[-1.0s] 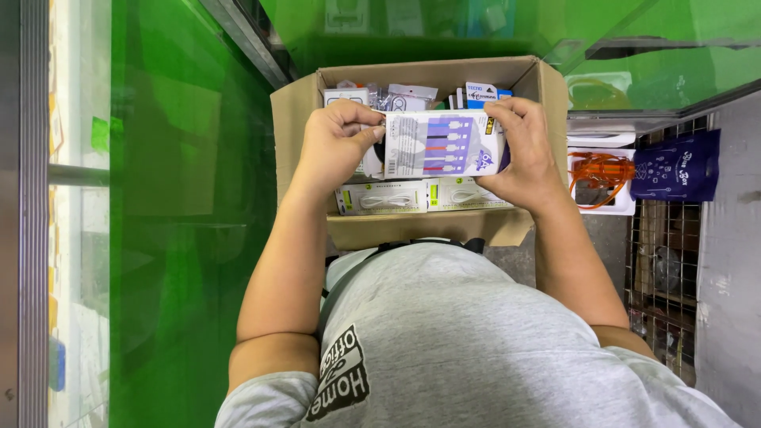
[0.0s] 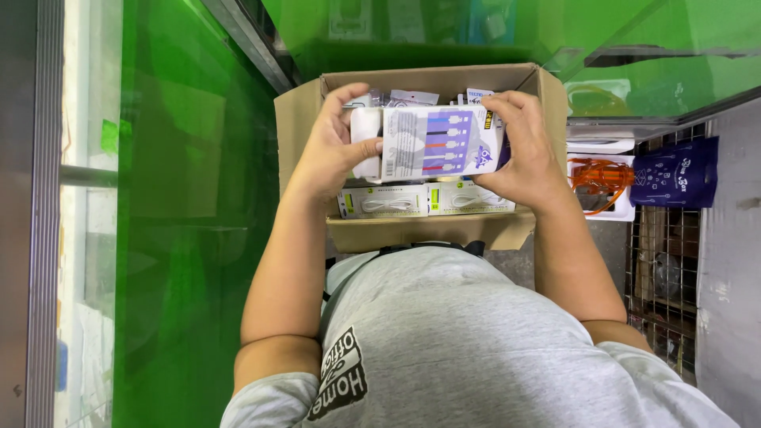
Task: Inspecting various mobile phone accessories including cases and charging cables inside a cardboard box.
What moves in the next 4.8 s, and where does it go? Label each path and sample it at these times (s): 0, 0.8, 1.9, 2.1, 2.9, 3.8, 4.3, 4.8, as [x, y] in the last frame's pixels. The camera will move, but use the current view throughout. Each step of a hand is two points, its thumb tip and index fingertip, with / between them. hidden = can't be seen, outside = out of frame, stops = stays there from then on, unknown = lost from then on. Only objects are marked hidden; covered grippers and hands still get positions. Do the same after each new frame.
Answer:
white and purple charging cable box: [440, 143] [404, 131] [405, 155] [400, 167] [411, 158] [427, 131] [411, 125] [387, 137]
left hand: [383, 139]/[362, 91] [389, 127]/[343, 74] [403, 138]/[371, 82] [404, 143]/[375, 83] [420, 120]/[386, 88] [428, 181]/[382, 105] [417, 178]/[370, 100] [387, 149]/[402, 131]
right hand: [473, 162]/[488, 101] [421, 156]/[445, 95] [446, 115]/[438, 100] [432, 129]/[430, 115] [433, 106]/[433, 90] [450, 86]/[458, 84] [436, 99]/[433, 99] [433, 132]/[417, 116]

